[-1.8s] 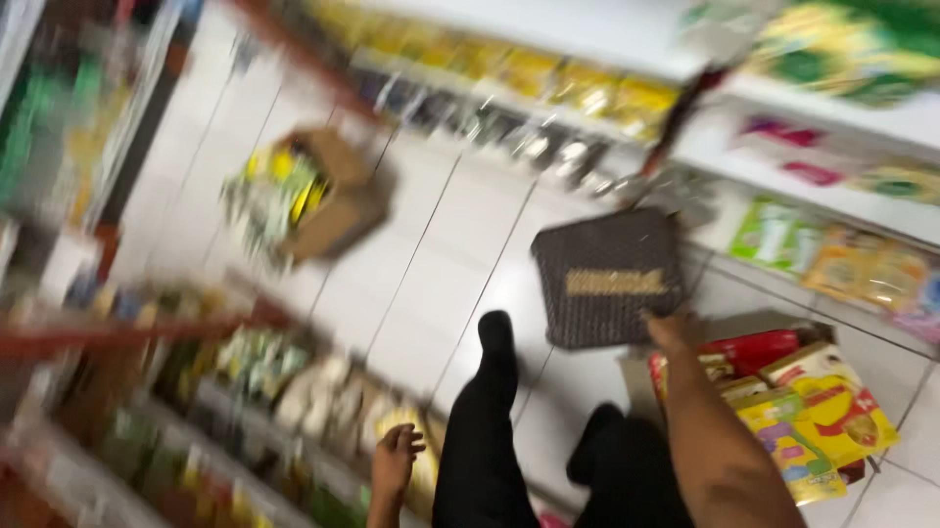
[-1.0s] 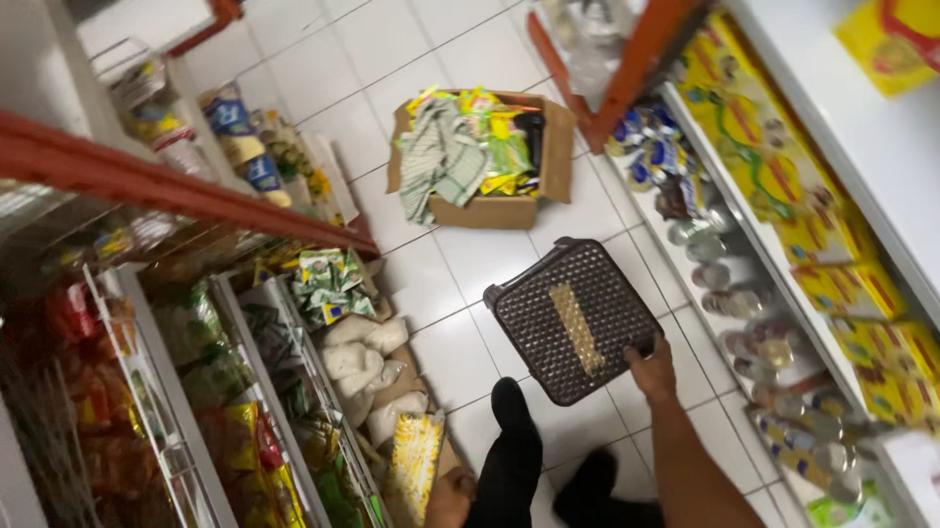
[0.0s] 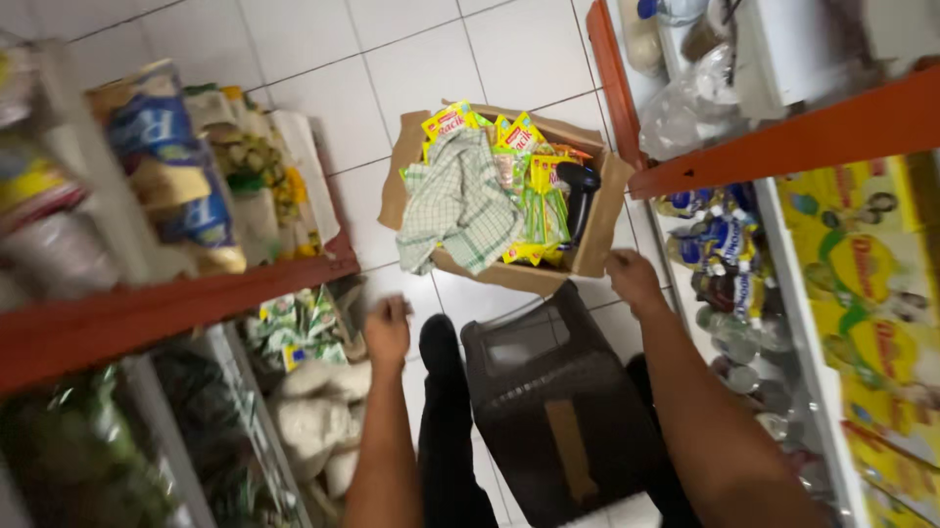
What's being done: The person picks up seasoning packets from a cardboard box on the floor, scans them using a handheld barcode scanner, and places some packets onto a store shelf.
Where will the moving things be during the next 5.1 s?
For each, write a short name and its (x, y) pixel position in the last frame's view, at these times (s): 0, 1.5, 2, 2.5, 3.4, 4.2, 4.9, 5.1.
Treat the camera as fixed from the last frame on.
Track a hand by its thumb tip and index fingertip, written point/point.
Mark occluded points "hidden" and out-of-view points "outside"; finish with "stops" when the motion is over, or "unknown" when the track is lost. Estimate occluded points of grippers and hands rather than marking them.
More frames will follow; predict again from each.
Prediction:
open cardboard box of seasoning packets: (507, 198) (502, 237) (522, 306) outside outside outside outside outside
left hand: (400, 307)/(406, 309) (409, 280)/(405, 282) (377, 359)/(373, 361) outside outside outside outside outside
right hand: (609, 265)/(610, 264) (600, 235)/(603, 234) (658, 288)/(659, 283) (786, 509)/(780, 496) (838, 527)/(839, 497) outside/(857, 504) (871, 487)/(862, 459) (869, 491)/(860, 454)

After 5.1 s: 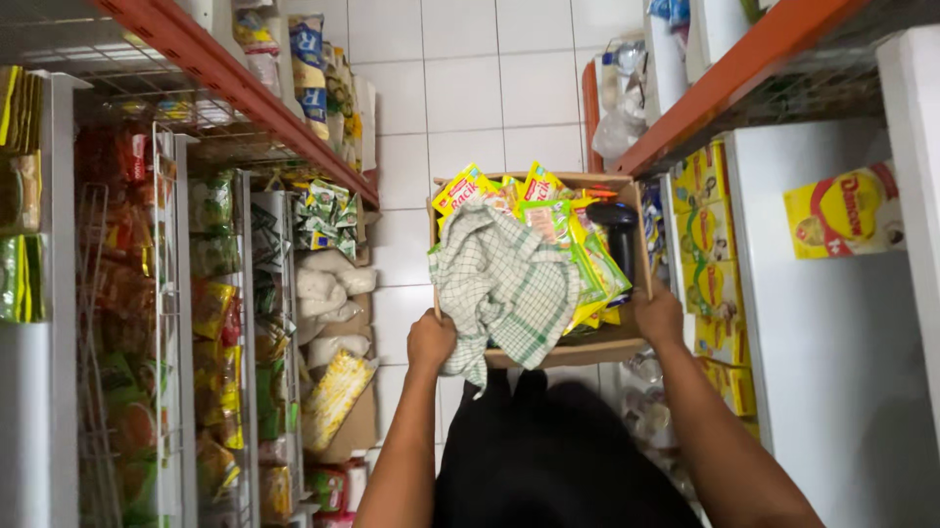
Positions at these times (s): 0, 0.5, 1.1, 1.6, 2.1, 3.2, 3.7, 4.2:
open cardboard box of seasoning packets: (540, 271) (522, 271) (574, 278) stops
white and green checked cloth: (502, 289) (502, 289) (511, 289) (531, 279) (526, 295) (525, 270) (525, 229) (544, 280)
black handheld barcode scanner: (617, 232) (617, 232) (617, 232) (637, 209) (628, 208) (659, 234) stops
green seasoning packet: (546, 223) (546, 223) (546, 223) (546, 223) (546, 223) (595, 226) (539, 277) (445, 312)
left hand: (445, 319)/(440, 324) (441, 263)/(422, 246) (501, 285)/(485, 302) (513, 283)/(500, 292) (474, 283)/(460, 283) (497, 228)/(486, 228) (506, 265)/(517, 249) (442, 303)/(446, 281)
right hand: (636, 293)/(640, 280) (621, 296)/(629, 277) (623, 264)/(637, 236) (622, 239)/(633, 216) (614, 234)/(633, 217) (603, 224)/(619, 217) (587, 291)/(590, 261) (577, 295)/(572, 275)

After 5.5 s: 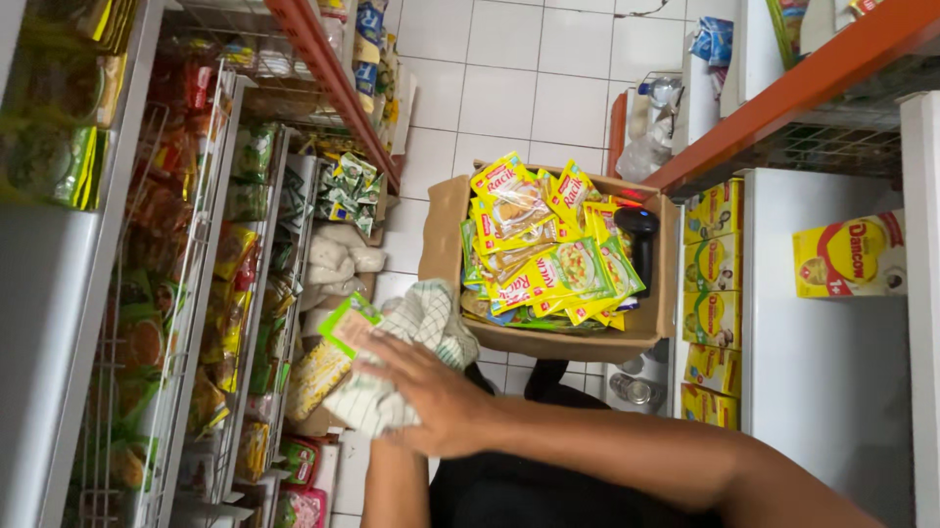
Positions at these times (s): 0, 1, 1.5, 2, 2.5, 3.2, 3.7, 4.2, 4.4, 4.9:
white and green checked cloth: (404, 359) (557, 227) (549, 242) stops
black handheld barcode scanner: (637, 239) (637, 239) (637, 239) (641, 220) (628, 227) (631, 259) (598, 280) (645, 215) (651, 220) (626, 241)
green seasoning packet: (352, 326) (482, 296) (496, 289) (477, 311) (514, 282) (521, 261) (503, 271) (429, 332) (384, 366) (278, 376)
left hand: (384, 320)/(415, 305) (466, 284)/(471, 276) (467, 291)/(476, 278) (426, 315)/(483, 268) (494, 269)/(514, 255) (511, 252)/(517, 239) (491, 268)/(498, 257) (417, 346)/(412, 331) (366, 389)/(362, 368) (252, 460)/(252, 432)
right hand: (396, 428)/(366, 364) (598, 243)/(619, 215) (575, 226)/(580, 199) (625, 243)/(650, 216) (628, 246)/(644, 234) (625, 283)/(621, 277) (604, 300)/(606, 290) (636, 238)/(655, 213) (623, 222)/(634, 210) (287, 402)/(284, 389)

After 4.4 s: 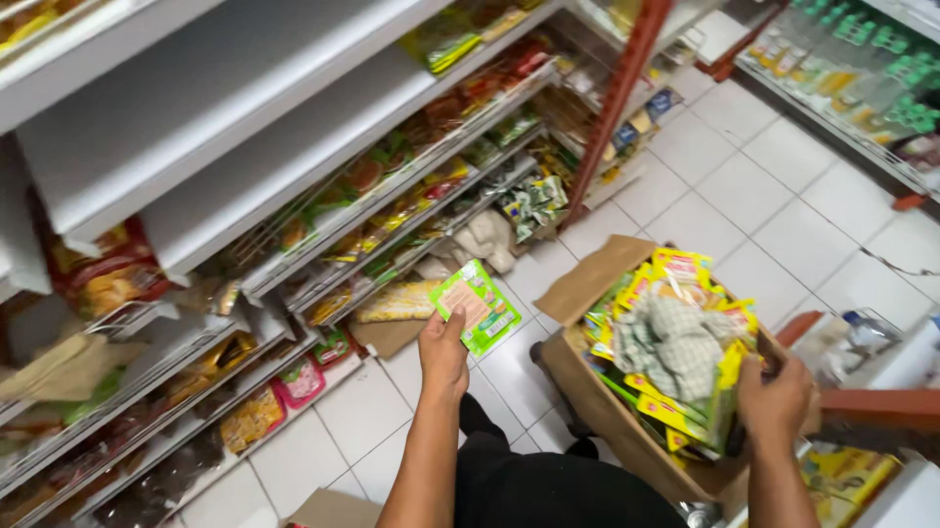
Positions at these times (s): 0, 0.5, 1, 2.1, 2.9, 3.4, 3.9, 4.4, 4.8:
white and green checked cloth: (670, 345) (670, 345) (670, 345) (670, 345) (883, 434) (931, 518) (800, 295) (658, 285) (658, 285)
black handheld barcode scanner: (764, 367) (731, 365) stops
green seasoning packet: (474, 308) (409, 253) (379, 131) (350, 69) stops
yellow-green Racik seasoning packet: hidden hidden hidden hidden (649, 341) (653, 341) (593, 304) (565, 349) (593, 329)
left hand: (461, 304)/(466, 291) (366, 281)/(374, 269) (326, 260)/(345, 250) (377, 364)/(383, 373) (614, 359)/(611, 344) (637, 359)/(641, 348) (578, 311)/(580, 300) (556, 353)/(572, 348) (556, 324)/(575, 318)
right hand: (737, 352)/(752, 351) (419, 263)/(420, 256) (381, 163)/(364, 134) (493, 326)/(492, 316) outside outside (801, 320)/(811, 295) (589, 331)/(578, 330) (626, 356)/(625, 323)

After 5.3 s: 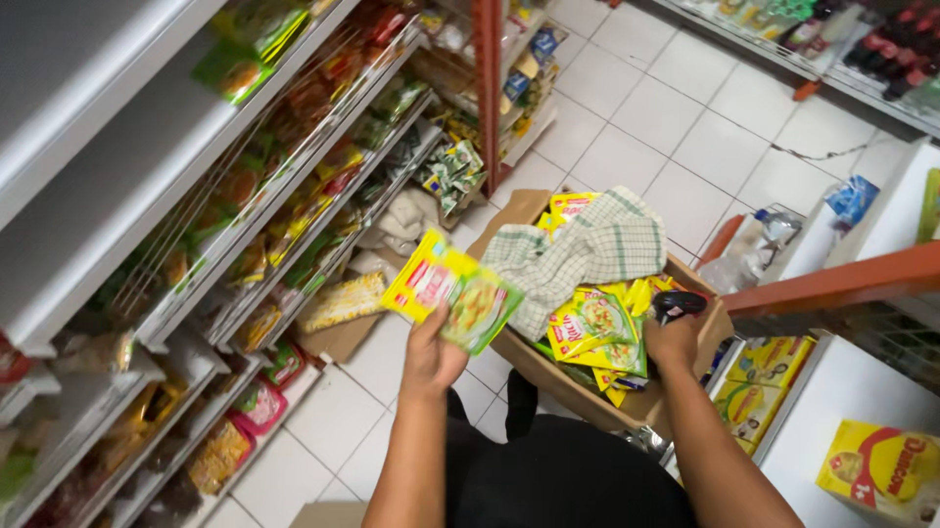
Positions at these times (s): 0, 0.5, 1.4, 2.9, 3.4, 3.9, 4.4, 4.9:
black handheld barcode scanner: (677, 308) (668, 299) (579, 324) (664, 354) stops
yellow-green Racik seasoning packet: (451, 292) (435, 285) (421, 321) (267, 54) (265, 42) (239, 73) (242, 38) (242, 38)
yellow-green Racik seasoning packet: (590, 323) (590, 323) (590, 323) (590, 323) (590, 323) (590, 323) (590, 323) (586, 348)
left hand: (442, 303)/(448, 271) (409, 285)/(427, 272) (416, 284)/(441, 285) (202, 337)/(246, 329) (188, 331)/(228, 327) (197, 324)/(234, 322) (256, 300)/(286, 306) (450, 331)/(459, 338)
right hand: (650, 318)/(682, 317) (648, 320)/(654, 320) (582, 364)/(585, 345) (276, 47)/(284, 50) (254, 33)/(266, 14) (213, 84)/(239, 50) (348, 269)/(354, 260) (609, 357)/(635, 357)

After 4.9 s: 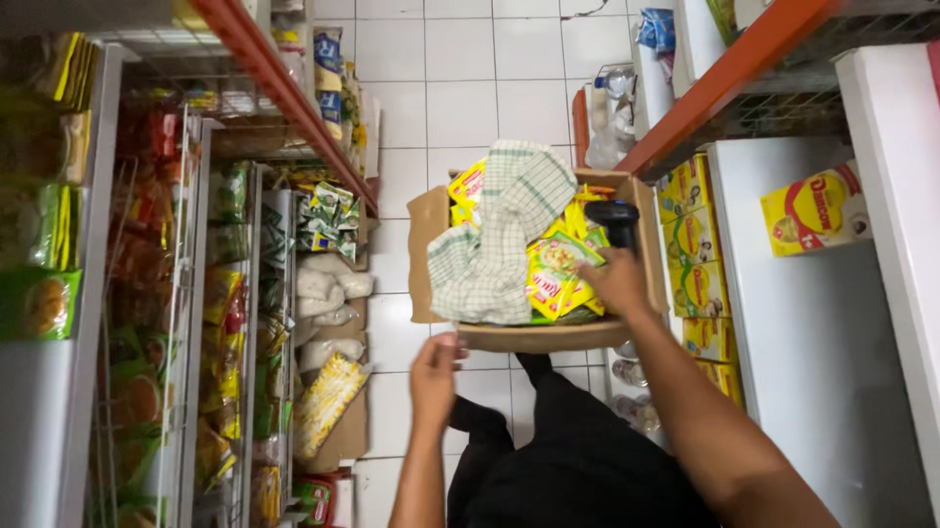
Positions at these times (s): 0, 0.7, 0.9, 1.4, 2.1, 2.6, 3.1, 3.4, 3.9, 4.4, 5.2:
white and green checked cloth: (499, 235) (499, 235) (493, 229) (496, 308) (534, 352) (473, 365) (551, 279) (560, 263) stops
black handheld barcode scanner: (615, 224) (615, 224) (615, 224) (615, 224) (615, 224) (615, 224) (615, 224) (615, 224) (613, 220) (608, 216) (640, 216)
yellow-green Racik seasoning packet: (561, 270) (511, 358) (494, 355) (475, 371) (443, 397) (434, 403) (487, 380) (485, 338) (629, 325) (617, 315) (476, 300)
left hand: (445, 337)/(455, 337) (483, 353)/(486, 332) (455, 357)/(458, 337) (464, 365)/(468, 330) (393, 411)/(398, 370) (396, 384)/(418, 324) (409, 388)/(460, 322) (420, 354)/(453, 298) (625, 338)/(592, 281) (600, 325)/(599, 298) (495, 317)/(485, 287)
right hand: (580, 263)/(598, 249) (524, 289)/(525, 254) (502, 233)/(506, 211) (498, 386)/(451, 362) (527, 278)/(493, 280) (520, 436)/(489, 410) (563, 274)/(549, 246) (601, 236)/(621, 200) (608, 241)/(633, 190) (604, 235)/(632, 205) (638, 233)/(633, 198)

